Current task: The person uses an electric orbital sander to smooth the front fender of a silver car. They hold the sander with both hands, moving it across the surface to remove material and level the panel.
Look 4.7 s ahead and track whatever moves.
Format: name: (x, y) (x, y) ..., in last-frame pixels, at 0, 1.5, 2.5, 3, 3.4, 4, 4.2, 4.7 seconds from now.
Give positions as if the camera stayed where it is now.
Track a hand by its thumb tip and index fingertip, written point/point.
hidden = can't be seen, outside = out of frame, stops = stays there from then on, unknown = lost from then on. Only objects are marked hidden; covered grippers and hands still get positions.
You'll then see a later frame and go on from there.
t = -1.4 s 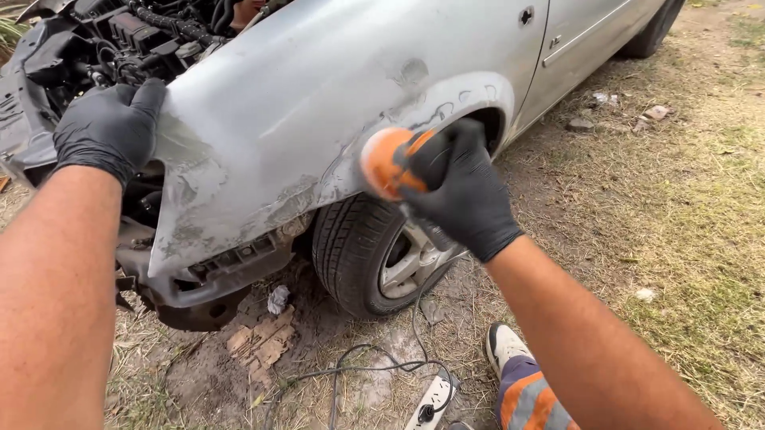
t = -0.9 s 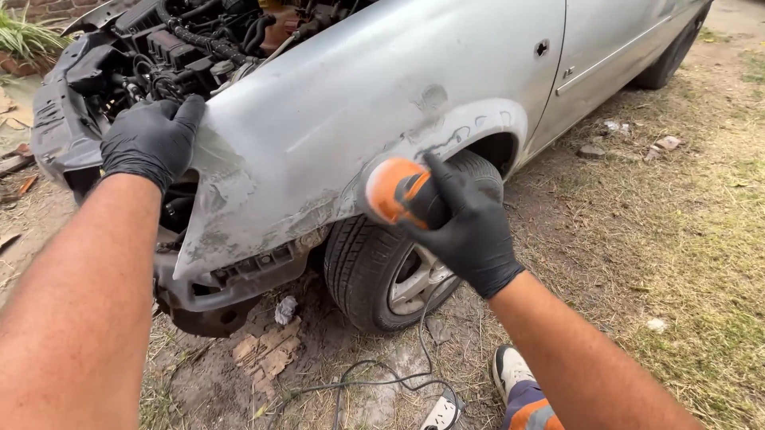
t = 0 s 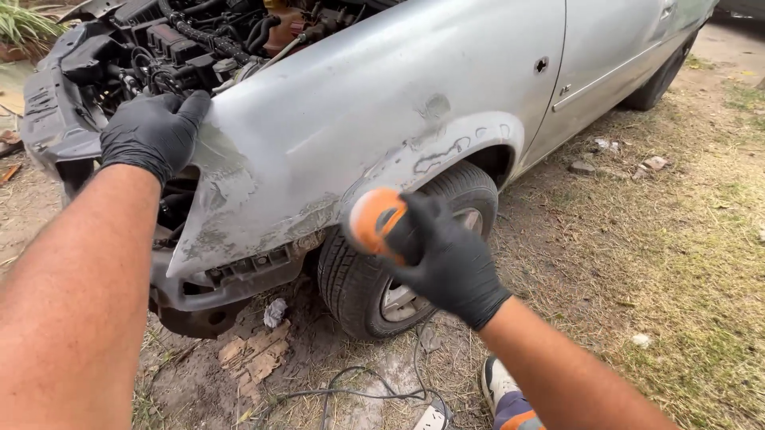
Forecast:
orange and black orbital sander: (386, 225) (451, 173) (418, 192) (402, 195) (458, 173) (414, 203) (427, 179) (412, 192)
left hand: (203, 92)/(186, 112) (206, 91)/(185, 112) (207, 91)/(195, 122) (209, 92)/(195, 109) (208, 92)/(200, 122) (207, 94)/(197, 124) (208, 91)/(191, 125) (210, 93)/(190, 130)
right hand: (382, 255)/(401, 197) (449, 186)/(479, 135) (417, 214)/(441, 164) (403, 220)/(422, 167) (452, 185)/(482, 150) (417, 228)/(433, 180) (423, 195)/(452, 159) (410, 206)/(434, 165)

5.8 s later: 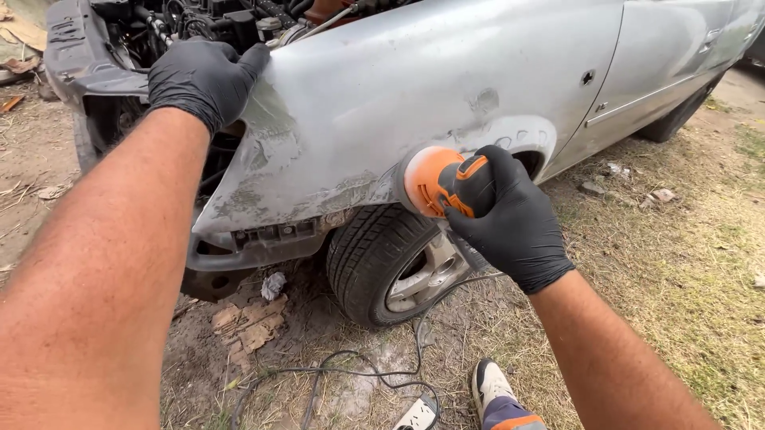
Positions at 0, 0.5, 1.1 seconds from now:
orange and black orbital sander: (447, 183) (492, 163) (469, 172)
right hand: (451, 218)/(474, 160) (486, 175)/(524, 137) (464, 191)/(496, 157)

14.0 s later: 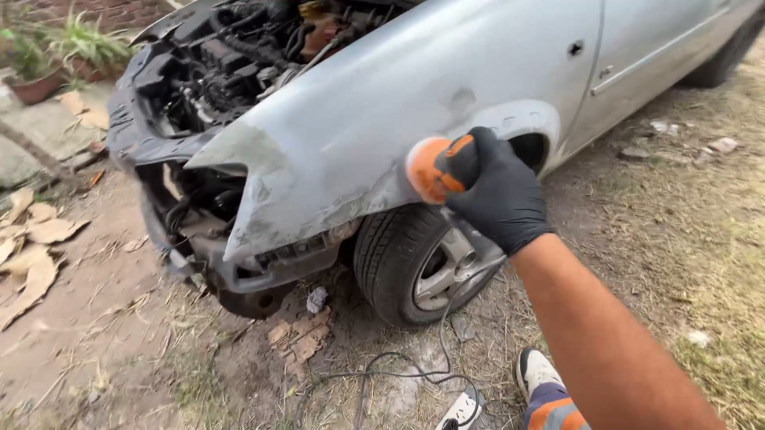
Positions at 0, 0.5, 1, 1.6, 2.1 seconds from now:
orange and black orbital sander: (443, 167) (416, 197) (349, 247) (288, 263) (306, 257)
right hand: (435, 205)/(460, 146) (419, 231)/(436, 169) (343, 281)/(363, 213) (278, 290)/(295, 259) (311, 281)/(317, 248)

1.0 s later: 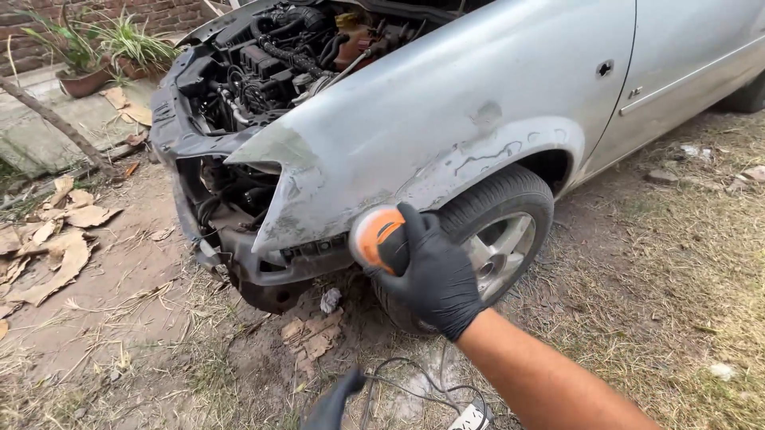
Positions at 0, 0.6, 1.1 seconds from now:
orange and black orbital sander: (384, 240) (327, 249) (342, 246)
left hand: (401, 422)/(353, 336) (348, 350)/(311, 262) (343, 288)/(337, 247)
right hand: (375, 272)/(400, 209) (317, 272)/(333, 246) (347, 268)/(353, 239)

